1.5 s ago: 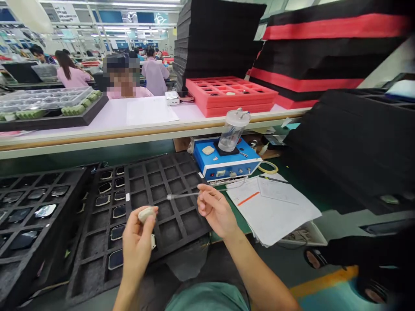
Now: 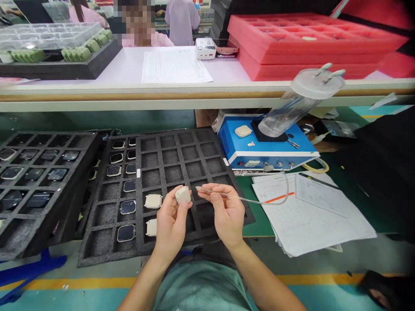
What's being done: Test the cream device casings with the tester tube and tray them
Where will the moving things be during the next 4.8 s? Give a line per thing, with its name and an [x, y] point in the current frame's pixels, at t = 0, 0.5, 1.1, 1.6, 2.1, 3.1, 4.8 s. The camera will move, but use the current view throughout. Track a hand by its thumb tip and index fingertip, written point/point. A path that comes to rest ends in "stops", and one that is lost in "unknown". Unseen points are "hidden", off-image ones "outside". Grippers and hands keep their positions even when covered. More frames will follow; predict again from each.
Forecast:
clear tester tube: [252, 201] [252, 202] [252, 204] [252, 204] [250, 203] [237, 195] hidden
cream device casing: [183, 195] [191, 192] [193, 195] [193, 194] [192, 192] [192, 189] hidden
left hand: [189, 197]/[184, 187] [195, 198]/[190, 186] stops
right hand: [214, 190]/[211, 191] [216, 191]/[209, 190] [214, 192]/[208, 192] [214, 192]/[209, 191] [214, 191]/[208, 190] [213, 186]/[205, 185] unknown

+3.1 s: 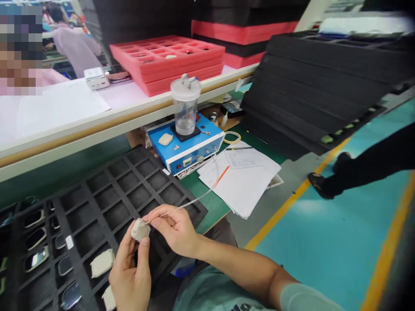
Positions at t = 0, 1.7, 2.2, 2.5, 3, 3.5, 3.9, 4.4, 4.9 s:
clear tester tube: [195, 200] hidden [195, 195] [194, 196] [194, 199] [192, 201] [188, 210] [192, 203] [200, 211]
cream device casing: [140, 230] hidden hidden hidden [143, 229] [141, 231] [148, 234] [145, 230] [142, 235]

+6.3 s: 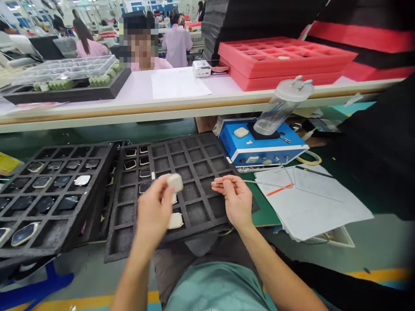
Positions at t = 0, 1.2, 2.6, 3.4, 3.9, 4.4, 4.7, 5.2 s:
cream device casing: [174, 182] [203, 186] [205, 189] [202, 186] stops
left hand: [169, 185]/[170, 177] [207, 189]/[199, 181] [212, 191]/[204, 184] [212, 188]/[202, 180] unknown
right hand: [226, 179]/[223, 179] [226, 183]/[223, 181] [226, 182]/[222, 182] [226, 177]/[219, 178] [221, 176]/[214, 176] [223, 177]/[214, 178] [223, 179]/[217, 178] [223, 180]/[218, 180]

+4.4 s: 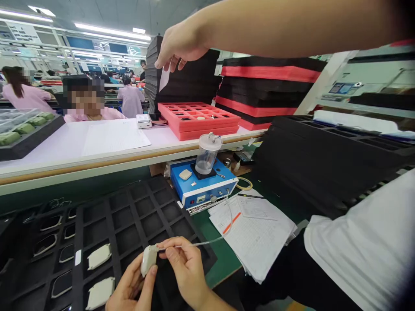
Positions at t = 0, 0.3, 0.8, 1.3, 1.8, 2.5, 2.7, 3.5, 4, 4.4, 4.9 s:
clear tester tube: [209, 242] [207, 244] [209, 245] [208, 246] [208, 246] [210, 243] [210, 243] [206, 253] [209, 254] [208, 254] [216, 256]
cream device casing: [149, 259] [151, 259] [152, 260] [153, 261] [154, 260] [151, 258] [151, 258] [95, 229] [103, 232] stops
cream device casing: [45, 245] [45, 245] [45, 245] [45, 245] [45, 245] [45, 245] [45, 245] [45, 245] [45, 245] [51, 245] [157, 261]
left hand: [155, 262]/[148, 252] [157, 265]/[149, 252] [157, 268]/[152, 253] [157, 268]/[153, 254] [160, 268]/[153, 253] [158, 264]/[149, 253] [158, 264]/[148, 251] [102, 243]/[109, 233] [35, 258]/[47, 246] [58, 242]/[53, 239] [163, 267]/[158, 256]
right hand: [168, 246]/[161, 247] [168, 247]/[163, 248] [170, 249]/[164, 250] [170, 250]/[165, 251] [170, 249]/[165, 250] [170, 246]/[164, 247] [170, 246]/[164, 246] [170, 254]/[166, 255] [168, 259]/[165, 259] [168, 259]/[165, 258] [179, 254]/[172, 255]

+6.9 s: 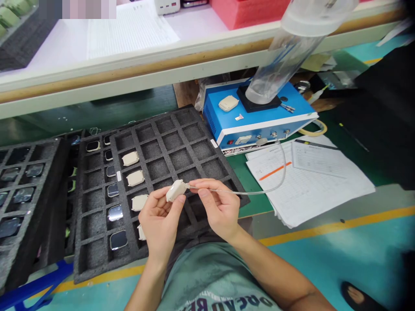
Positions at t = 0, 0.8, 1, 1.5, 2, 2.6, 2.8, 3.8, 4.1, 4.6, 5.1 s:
clear tester tube: [250, 193] [249, 191] [250, 189] [250, 188] [247, 192] [243, 200] [243, 200] [245, 191] [245, 196] [242, 205] [231, 206]
cream device casing: [176, 191] [171, 192] [174, 190] [174, 189] [172, 192] [175, 201] [174, 201] [170, 191] [115, 148] [125, 145] [125, 145]
left hand: [184, 194]/[174, 189] [183, 195]/[172, 190] [182, 193]/[170, 187] [184, 194]/[170, 186] [184, 197]/[172, 190] [185, 207]/[177, 199] [185, 207]/[177, 199] [181, 199]/[170, 192] [120, 156]/[119, 150] [27, 238]/[39, 222] outside
right hand: [201, 190]/[194, 188] [197, 188]/[189, 188] [197, 186]/[189, 185] [197, 185]/[190, 184] [197, 188]/[189, 188] [198, 197]/[195, 193] [197, 197]/[194, 193] [197, 187]/[189, 188] [196, 193]/[189, 193] [195, 200]/[195, 195] [193, 203]/[197, 195]

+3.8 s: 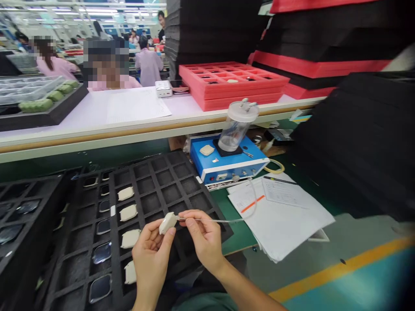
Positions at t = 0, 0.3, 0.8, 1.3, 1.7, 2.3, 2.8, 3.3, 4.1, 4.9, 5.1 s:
clear tester tube: [228, 221] [229, 226] [228, 235] [219, 236] [231, 228] [231, 224] [231, 223] stops
cream device casing: [168, 223] [124, 182] [130, 180] stops
cream device casing: outside outside outside outside [154, 242] [166, 222] [172, 221] stops
left hand: [177, 229]/[167, 224] [126, 190]/[127, 184] [22, 273]/[36, 255] outside [161, 241]/[161, 229] [169, 225]/[164, 220] [175, 228]/[169, 223] stops
right hand: [191, 218]/[185, 219] [190, 223]/[184, 224] [190, 231]/[189, 227] [188, 234]/[191, 228] [195, 222]/[192, 221] [193, 222]/[187, 222] [194, 220]/[188, 217] stops

